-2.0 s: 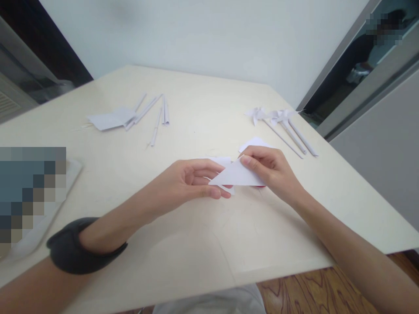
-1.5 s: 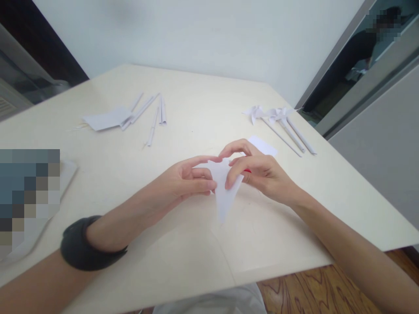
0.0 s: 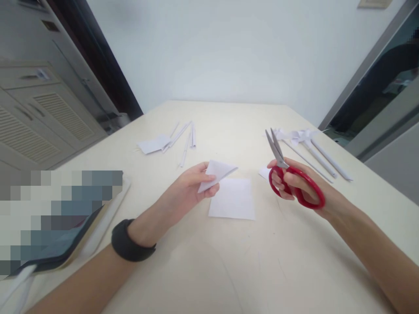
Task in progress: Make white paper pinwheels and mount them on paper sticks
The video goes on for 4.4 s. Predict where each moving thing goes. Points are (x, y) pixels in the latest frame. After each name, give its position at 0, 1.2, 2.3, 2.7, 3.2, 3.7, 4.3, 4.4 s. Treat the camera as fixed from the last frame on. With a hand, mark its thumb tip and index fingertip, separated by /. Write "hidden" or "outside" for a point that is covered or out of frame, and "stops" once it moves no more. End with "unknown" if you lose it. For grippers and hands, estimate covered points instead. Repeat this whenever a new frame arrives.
folded white paper square: (218, 173) (223, 178) (227, 183) (227, 182) (232, 188) (231, 187) (230, 190) (230, 190)
red-handled scissors: (287, 173) (266, 205) (267, 209) (266, 210) (266, 211) stops
left hand: (218, 176)/(217, 178) (222, 173)/(222, 185) (226, 180)/(227, 189) (223, 178)/(226, 186) (229, 184)/(230, 196) (229, 184)/(231, 193) (227, 188)/(229, 196) (228, 187)/(229, 196)
right hand: (281, 174)/(270, 171) (269, 186)/(247, 215) (264, 190)/(244, 219) (266, 192)/(246, 222) unknown

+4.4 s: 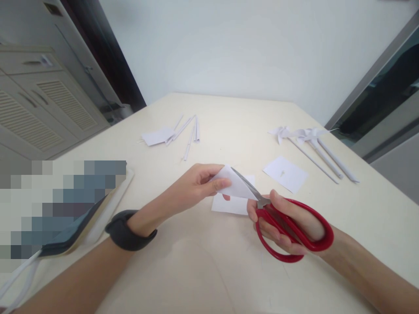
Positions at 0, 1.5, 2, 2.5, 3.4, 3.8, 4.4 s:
folded white paper square: (236, 185) (237, 187) (223, 162) (244, 184) (262, 242) (235, 182) (215, 159)
red-handled scissors: (273, 211) (274, 216) (286, 201) (283, 184) (262, 194) (288, 183) (273, 207)
left hand: (234, 182)/(234, 192) (235, 184)/(237, 192) (221, 159)/(227, 171) (241, 186)/(252, 186) (252, 203)/(254, 211) (228, 170)/(230, 173) (209, 159)/(212, 160)
right hand: (267, 189)/(253, 223) (264, 191)/(253, 231) (279, 184)/(266, 211) (264, 190)/(268, 175) (256, 204)/(255, 200) (304, 165)/(264, 177) (280, 189)/(252, 217)

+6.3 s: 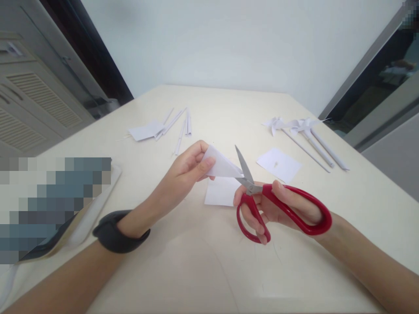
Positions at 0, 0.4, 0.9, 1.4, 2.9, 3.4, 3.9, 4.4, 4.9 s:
folded white paper square: (221, 166) (226, 171) (227, 171) (227, 171) (229, 175) (229, 176) (225, 171) (211, 163) (201, 155)
red-handled scissors: hidden (262, 201) (261, 199) (262, 197) (263, 202) (266, 202) (274, 190) (260, 206) hidden
left hand: (217, 159)/(214, 166) (221, 166)/(218, 172) (222, 167)/(219, 173) (221, 166)/(219, 173) (223, 169)/(218, 176) (225, 171)/(221, 177) (219, 166)/(216, 173) (204, 147)/(207, 162) (196, 141)/(197, 157)

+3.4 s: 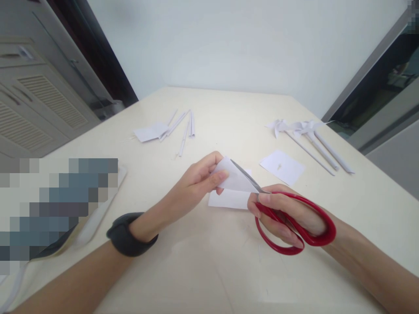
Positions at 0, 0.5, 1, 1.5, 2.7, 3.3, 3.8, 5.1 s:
folded white paper square: (234, 178) (231, 173) (216, 165) (207, 157) (223, 172) (223, 173) (222, 171) (224, 177)
red-handled scissors: (271, 205) (279, 193) (265, 209) hidden (271, 205) (268, 206) stops
left hand: (230, 173)/(226, 179) (224, 168)/(221, 175) (210, 149)/(212, 164) (201, 143)/(203, 159) (221, 166)/(222, 171) (225, 178)/(223, 178) (224, 178)/(218, 181) (229, 183)/(224, 185)
right hand: (256, 195)/(263, 226) (264, 181)/(262, 204) (252, 208)/(250, 217) unknown

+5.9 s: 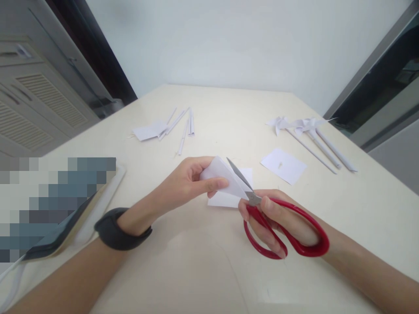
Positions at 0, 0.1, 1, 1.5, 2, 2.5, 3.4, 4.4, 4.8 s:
folded white paper square: (225, 176) (225, 176) (228, 175) (227, 177) (229, 178) (230, 181) (223, 176) (234, 197) (234, 209)
red-handled scissors: (265, 208) (265, 209) (267, 210) (270, 210) (268, 209) (268, 209) (270, 208) (276, 193) (276, 193)
left hand: (229, 183)/(223, 187) (229, 183)/(222, 188) (231, 182)/(223, 187) (231, 185)/(228, 186) (233, 184)/(227, 189) (231, 176)/(228, 187) (216, 157)/(214, 164) (236, 183)/(239, 185) (239, 187)/(243, 193)
right hand: (256, 195)/(247, 230) (253, 196)/(252, 230) (261, 189)/(247, 225) (269, 187)/(246, 225) (258, 195)/(263, 235) (256, 198)/(262, 234) (248, 214)/(262, 224) (252, 202)/(245, 191) (252, 203)/(248, 203)

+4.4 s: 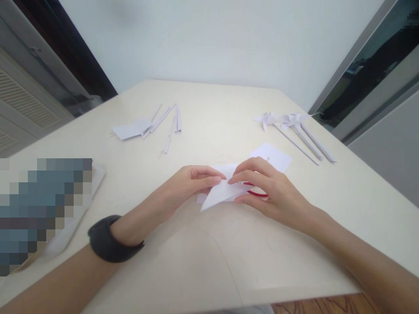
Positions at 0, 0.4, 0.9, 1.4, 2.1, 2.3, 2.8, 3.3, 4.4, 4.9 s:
folded white paper square: (222, 193) (222, 204) (235, 190) (234, 188) (233, 191) (233, 191) (232, 194) (232, 192) (225, 205) (227, 195)
left hand: (223, 179)/(227, 180) (226, 182)/(231, 188) (226, 185)/(236, 195) (232, 194)/(242, 184) (226, 199)/(233, 184) (227, 198)/(233, 181) (231, 200)/(229, 194) (229, 185)/(231, 188) (236, 204)/(241, 202) (231, 199)/(234, 182)
right hand: (239, 197)/(232, 186) (239, 197)/(235, 198) (247, 180)/(246, 186) (253, 178)/(245, 179) (256, 182)/(235, 191) (258, 179)/(236, 189) (247, 188)/(237, 192) (249, 180)/(251, 187) (253, 189)/(234, 204) (255, 193)/(236, 206)

